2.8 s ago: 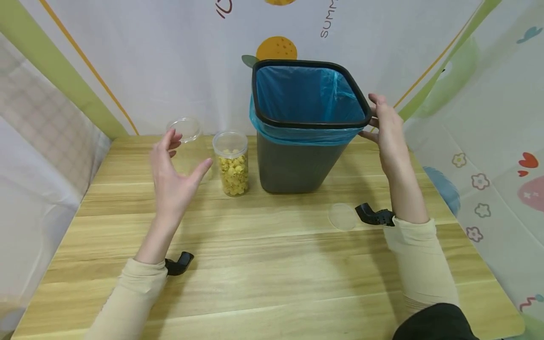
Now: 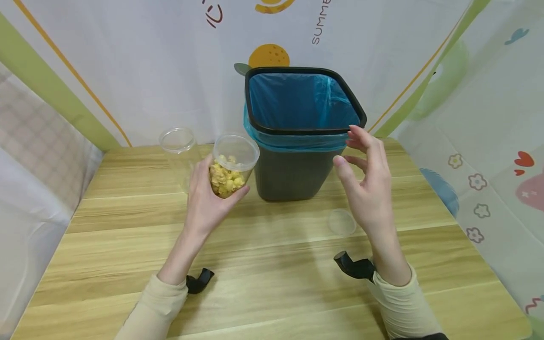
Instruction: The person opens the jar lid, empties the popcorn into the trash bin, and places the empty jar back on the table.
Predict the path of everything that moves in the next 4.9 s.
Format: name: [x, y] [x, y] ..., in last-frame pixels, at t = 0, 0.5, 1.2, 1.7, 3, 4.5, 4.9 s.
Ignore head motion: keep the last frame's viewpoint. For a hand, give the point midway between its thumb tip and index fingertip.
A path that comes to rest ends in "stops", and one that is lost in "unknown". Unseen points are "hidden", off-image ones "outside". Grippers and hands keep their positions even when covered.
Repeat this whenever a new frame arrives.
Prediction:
clear plastic jar of popcorn: [230, 172] [242, 178] [249, 186] [248, 188] stops
clear round plastic lid: [236, 151] [262, 161] [284, 178] [291, 182] [289, 182] [290, 184] [291, 188]
left hand: [230, 171] [240, 178] [253, 187] [256, 190] stops
right hand: [341, 141] [314, 152] [291, 166] [282, 177] [282, 180] [282, 186] [284, 193]

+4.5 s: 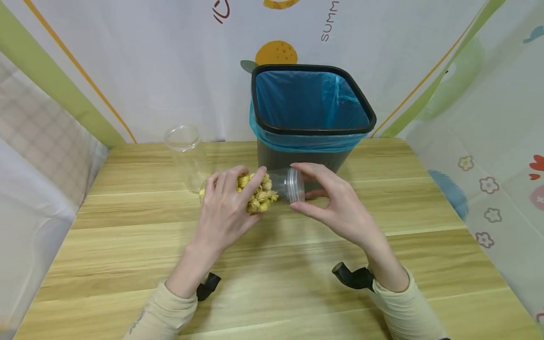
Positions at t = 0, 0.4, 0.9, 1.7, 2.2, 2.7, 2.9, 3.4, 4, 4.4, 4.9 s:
clear round plastic lid: [297, 186] [298, 190] [297, 189] [296, 186] [297, 189] [310, 190] [314, 192] [332, 198] [354, 203] [367, 207] [372, 212]
right hand: [289, 188] [290, 194] [287, 190] [287, 188] [291, 191] [305, 192] [309, 194] [326, 200] [347, 202] [359, 205] [362, 210]

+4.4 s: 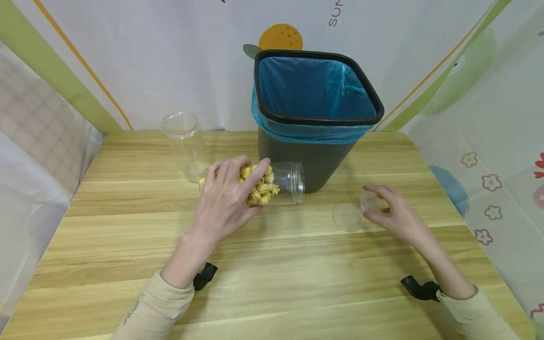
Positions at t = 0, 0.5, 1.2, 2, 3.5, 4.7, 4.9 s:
clear plastic jar of popcorn: [252, 182] [252, 183] [250, 182] [248, 181] [232, 161] [210, 114] [211, 104]
clear round plastic lid: [370, 202] [374, 207] [372, 213] [375, 216] stops
left hand: [261, 184] [262, 185] [261, 185] [257, 183] [244, 157] [222, 111] [223, 101]
right hand: [361, 200] [363, 205] [363, 211] [364, 184] [389, 102] [370, 80] [368, 83]

